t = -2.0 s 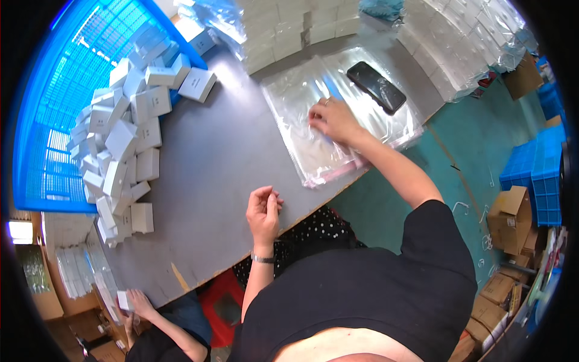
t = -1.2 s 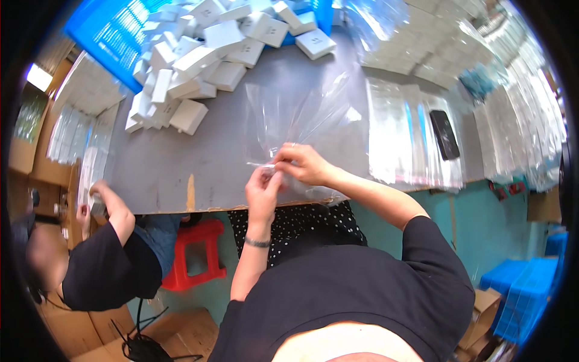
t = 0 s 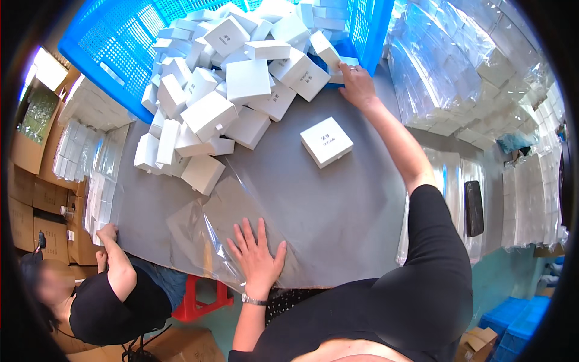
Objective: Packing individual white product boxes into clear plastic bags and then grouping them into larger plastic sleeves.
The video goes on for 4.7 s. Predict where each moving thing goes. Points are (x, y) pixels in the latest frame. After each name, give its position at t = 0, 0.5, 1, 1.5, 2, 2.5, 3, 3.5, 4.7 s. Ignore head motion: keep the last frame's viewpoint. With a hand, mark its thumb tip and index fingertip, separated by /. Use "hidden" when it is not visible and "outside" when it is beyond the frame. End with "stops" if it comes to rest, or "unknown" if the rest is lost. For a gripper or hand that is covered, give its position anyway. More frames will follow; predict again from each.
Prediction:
clear plastic bag: (231, 231) (246, 232) (250, 230) (238, 255) (238, 255) (238, 255) (246, 260) (242, 266) (263, 263)
small white box: (326, 142) (326, 142) (326, 142) (326, 142) (373, 130) (337, 197) (368, 216) (368, 220) (373, 213)
small white box: hidden (294, 125) (326, 141) (330, 173) (360, 231) (366, 198) (375, 206) (374, 207) (382, 202)
small white box: (344, 70) (340, 77) (360, 99) stops
left hand: (283, 247)/(260, 222) (283, 240)/(258, 216) (303, 221)/(296, 200) (297, 192)/(274, 173) (387, 157)/(371, 123) (342, 233)/(333, 191) (277, 263)/(265, 255) (249, 242)/(246, 241) (256, 293)/(253, 270)
right hand: (339, 94)/(341, 68) (348, 88)/(350, 73) (330, 164)/(331, 130) (335, 199)/(336, 175) (361, 257)/(364, 230) (353, 234)/(375, 190) (348, 234)/(348, 218) (318, 282)/(306, 273) (373, 219)/(389, 189)

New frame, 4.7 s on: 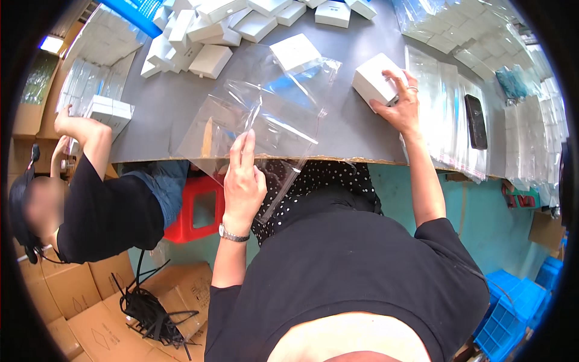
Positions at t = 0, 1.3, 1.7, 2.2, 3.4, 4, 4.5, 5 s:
clear plastic bag: (262, 127) (239, 152) (241, 152) (252, 141) (259, 135) (259, 135) (242, 143) (238, 131)
small white box: (372, 89) (243, 136) (226, 104) hidden hidden (242, 95) stops
small white box: (380, 78) (242, 124) (224, 94) (233, 78) (225, 85) stops
small white box: (295, 54) (295, 54) (295, 54) (295, 54) (299, 40) (363, 113) (249, 168) (247, 160)
small white box: (332, 14) (332, 14) (332, 14) (332, 14) (356, 35) (368, 98) (243, 147) (245, 148)
left hand: (252, 167)/(251, 130) (237, 210)/(221, 190) (251, 233)/(247, 210) (259, 222)/(253, 197) (309, 24)/(302, 31) (282, 174)/(254, 134) (211, 164)/(207, 159) (270, 152)/(257, 144)
right hand: (373, 101)/(386, 70) (252, 149)/(239, 111) (240, 120)/(237, 80) (240, 108)/(225, 97) (352, 42)/(359, 26) (371, 126)/(372, 87) (262, 170)/(237, 126) (271, 174)/(259, 136)

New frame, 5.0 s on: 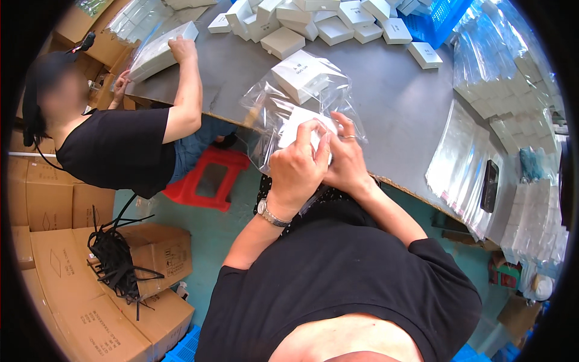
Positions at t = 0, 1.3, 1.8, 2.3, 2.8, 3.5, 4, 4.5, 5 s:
clear plastic bag: (300, 109) (284, 103) (303, 122) (315, 120) (322, 110) (317, 123) (317, 123) (317, 123) (307, 125)
small white box: (301, 71) (301, 71) (301, 71) (301, 71) (322, 63) (321, 56) stops
small white box: (299, 138) (269, 109) (289, 118) (279, 106) (289, 91) (292, 100) stops
small white box: (301, 127) (269, 92) (281, 102) (275, 92) (283, 79) stops
small white box: (424, 55) (424, 55) (424, 55) (424, 55) (424, 55) (401, 69) (430, 75) (418, 104) (377, 154)
small white box: hidden hidden hidden hidden hidden outside (390, 66) (408, 111) (361, 163)
left hand: (325, 139)/(317, 126) (298, 158)/(281, 130) (279, 181)/(281, 165) (291, 182)/(294, 167) (291, 182)/(296, 168) (309, 20)/outside (387, 94)/(392, 47) (380, 139)/(376, 98) (295, 162)/(293, 157)
right hand: (310, 161)/(315, 122) (296, 132)/(301, 106) (332, 149)/(340, 117) (297, 135)/(289, 120) (282, 129)/(278, 121) (400, 86)/(404, 64) (429, 84)/(437, 77) (412, 124)/(426, 101) (395, 177)/(379, 129)

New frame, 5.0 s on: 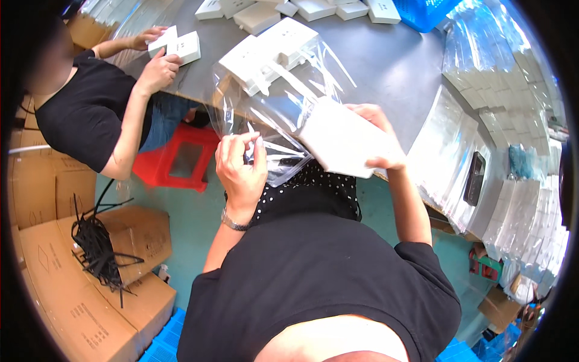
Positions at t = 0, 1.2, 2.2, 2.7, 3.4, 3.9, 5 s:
clear plastic bag: (276, 104) (268, 92) (283, 72) (276, 75) (265, 72) (261, 82) (265, 40)
small white box: (294, 52) hidden hidden hidden hidden (279, 43) (332, 59)
small white box: (288, 38) (288, 38) (288, 38) (288, 38) (267, 21) (270, 26) (330, 40)
small white box: (256, 76) hidden hidden hidden hidden (246, 61) (288, 66)
small white box: (248, 61) (248, 61) (248, 61) (248, 61) (233, 41) (233, 46) (283, 48)
small white box: (348, 136) (242, 102) (244, 74) (231, 79) (212, 75) (205, 81) (231, 63)
small white box: (330, 145) (248, 118) (253, 89) (243, 92) (222, 90) (217, 96) (237, 81)
left hand: (259, 143)/(256, 138) (269, 140)/(266, 135) (262, 136)/(253, 139) (256, 143)/(249, 144) (248, 145)/(239, 151) (224, 152)/(218, 156) (157, 26)/(159, 18)
right hand: (367, 163)/(352, 109) (261, 128)/(251, 92) (262, 112)/(265, 110) (246, 122)/(247, 117) (237, 106)/(236, 99) (262, 108)/(262, 93) (308, 7)/(327, 5)

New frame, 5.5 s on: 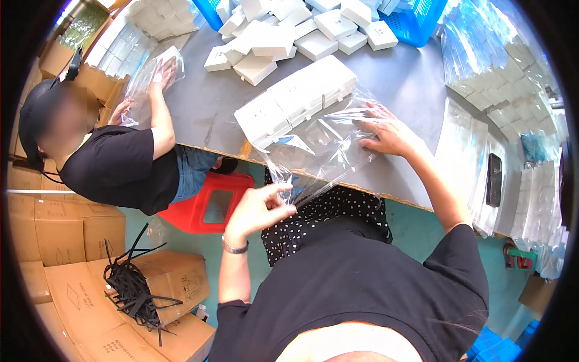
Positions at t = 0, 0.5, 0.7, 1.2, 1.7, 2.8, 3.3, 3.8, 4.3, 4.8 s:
small white box: (273, 40) (273, 40) (276, 47) (373, 46) (412, 163) (331, 127) (352, 104) (347, 96) stops
small white box: hidden (248, 37) (248, 37) (279, 49) (372, 160) (323, 142) (340, 119) stops
small white box: hidden hidden hidden hidden (272, 52) (272, 52) (272, 52) (272, 52) (275, 55) (277, 82)
small white box: hidden hidden hidden hidden hidden (332, 25) (332, 25) (332, 25) (330, 24) (375, 32)
left hand: (292, 207)/(290, 193) (277, 132)/(265, 95) (258, 75)/(232, 43) (259, 52)/(267, 33) (379, 126)/(407, 142) (325, 153)/(329, 142) (327, 162)/(332, 154) (280, 111)/(271, 99) (279, 69)/(260, 48) (273, 92)/(264, 76)
right hand: (364, 141)/(358, 116) (281, 50)/(279, 17) (287, 65)/(284, 36) (377, 77)/(379, 38) (404, 194)/(417, 152) (327, 158)/(343, 119) (344, 138)/(365, 103) (379, 158)/(377, 158) (327, 64)/(303, 40) (379, 45)/(369, 20)

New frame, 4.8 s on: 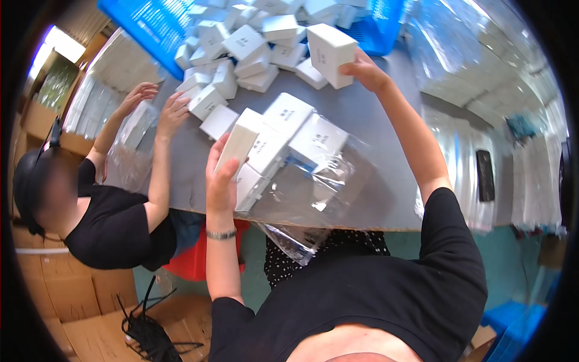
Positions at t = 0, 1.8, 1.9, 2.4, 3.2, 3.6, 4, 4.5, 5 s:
clear plastic bag: (303, 176) (303, 176) (303, 176) (288, 175) (290, 180) stops
small white box: (239, 142) (387, 210) (384, 214) (290, 184) (291, 185) (291, 185) hidden hidden hidden
small white box: (331, 54) (400, 202) (396, 206) (297, 174) (286, 170) stops
small white box: hidden (353, 123) (353, 123) (353, 123) (352, 115) (378, 105) (369, 111) (362, 121) (361, 173)
small white box: (220, 122) (220, 122) (220, 122) (220, 122) (220, 122) (204, 129) (215, 147) (275, 193) (324, 172)
left hand: (236, 158)/(227, 133) (318, 222)/(309, 207) (308, 219)/(300, 206) (297, 221)/(290, 208) (213, 164)/(200, 155) (210, 135)/(190, 122) (196, 162)/(213, 130) (227, 201)/(288, 168) (315, 177)/(321, 158)
right hand: (338, 71)/(323, 41) (392, 228)/(397, 194) (390, 231)/(393, 198) (305, 200)/(304, 168) (361, 128)/(344, 105) (388, 90)/(387, 89) (365, 134)/(372, 106) (373, 138)/(359, 105) (342, 197)/(364, 157)

